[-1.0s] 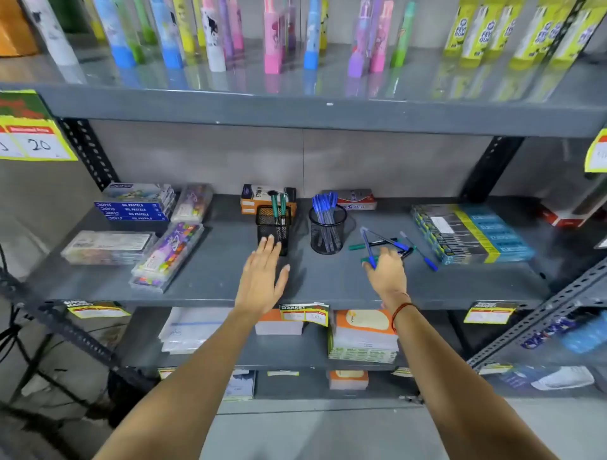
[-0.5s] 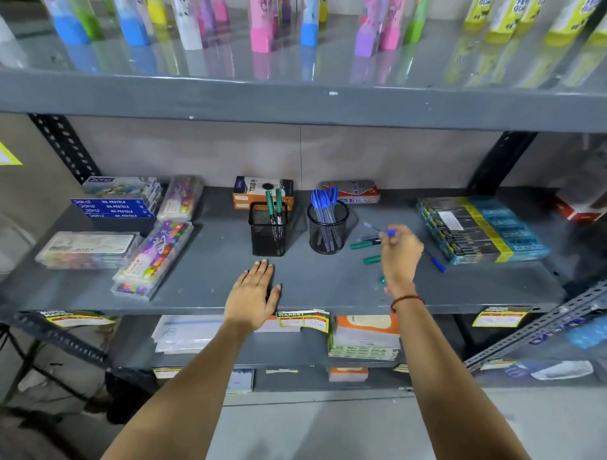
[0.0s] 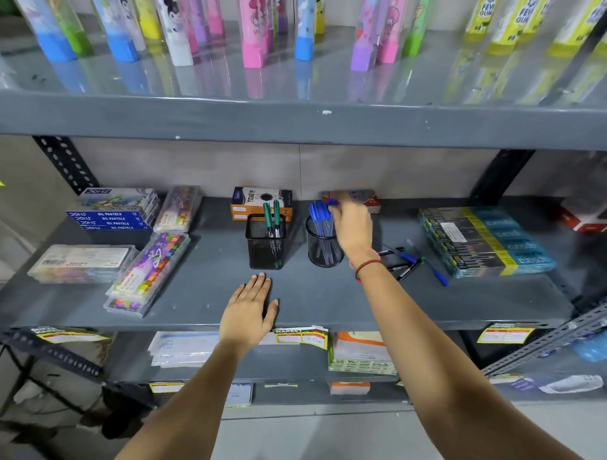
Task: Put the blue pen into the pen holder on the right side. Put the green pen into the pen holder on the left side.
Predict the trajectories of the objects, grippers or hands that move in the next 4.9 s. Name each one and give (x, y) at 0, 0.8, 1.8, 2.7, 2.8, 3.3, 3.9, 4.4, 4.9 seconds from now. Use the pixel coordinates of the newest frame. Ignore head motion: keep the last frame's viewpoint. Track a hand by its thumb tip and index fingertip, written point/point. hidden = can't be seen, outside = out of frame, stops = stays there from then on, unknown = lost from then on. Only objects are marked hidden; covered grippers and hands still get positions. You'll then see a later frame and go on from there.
blue ballpoint pen: (400, 253) (397, 230) hidden hidden hidden hidden hidden hidden hidden
blue ballpoint pen: (428, 264) (428, 264) (428, 264) (422, 232) (422, 228) (331, 210) hidden hidden hidden
green-capped pen: (386, 252) (386, 252) (386, 252) (386, 252) (386, 252) (386, 252) (374, 254) (356, 214) (276, 215)
left hand: (275, 298)/(266, 279) (277, 298)/(267, 279) (275, 298)/(267, 281) (277, 298)/(268, 281) (276, 299)/(267, 282) (276, 298)/(267, 283) (276, 299)/(266, 282) (276, 300)/(265, 277) (253, 298)/(244, 283)
right hand: (335, 205)/(338, 198) (403, 228)/(407, 229) (356, 215)/(353, 213) (432, 244)/(440, 239) (423, 211)/(432, 210) (332, 213)/(335, 211) (362, 261)/(354, 254) (368, 196)/(371, 179) (285, 215)/(282, 204)

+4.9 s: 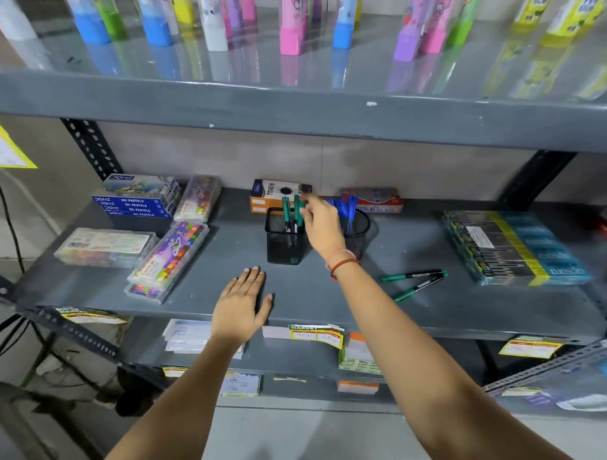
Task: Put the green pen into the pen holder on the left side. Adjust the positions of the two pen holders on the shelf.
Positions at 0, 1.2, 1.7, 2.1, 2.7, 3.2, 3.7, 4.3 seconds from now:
green-capped pen: (412, 276) (321, 202) (299, 213) hidden hidden hidden hidden hidden
green-capped pen: (420, 286) (420, 286) (420, 286) (420, 286) (407, 307) (332, 187) (286, 203) hidden
left hand: (270, 293)/(260, 276) (270, 293)/(261, 276) (270, 294)/(261, 278) (270, 293)/(260, 276) (271, 294)/(260, 276) (271, 294)/(261, 276) (270, 294)/(261, 277) (274, 283)/(255, 261)
right hand: (306, 211)/(303, 199) (326, 190)/(327, 173) (306, 216)/(304, 197) (361, 250)/(354, 245) (381, 297)/(371, 285) (324, 173)/(329, 155) (293, 216)/(293, 191) (343, 235)/(370, 221)

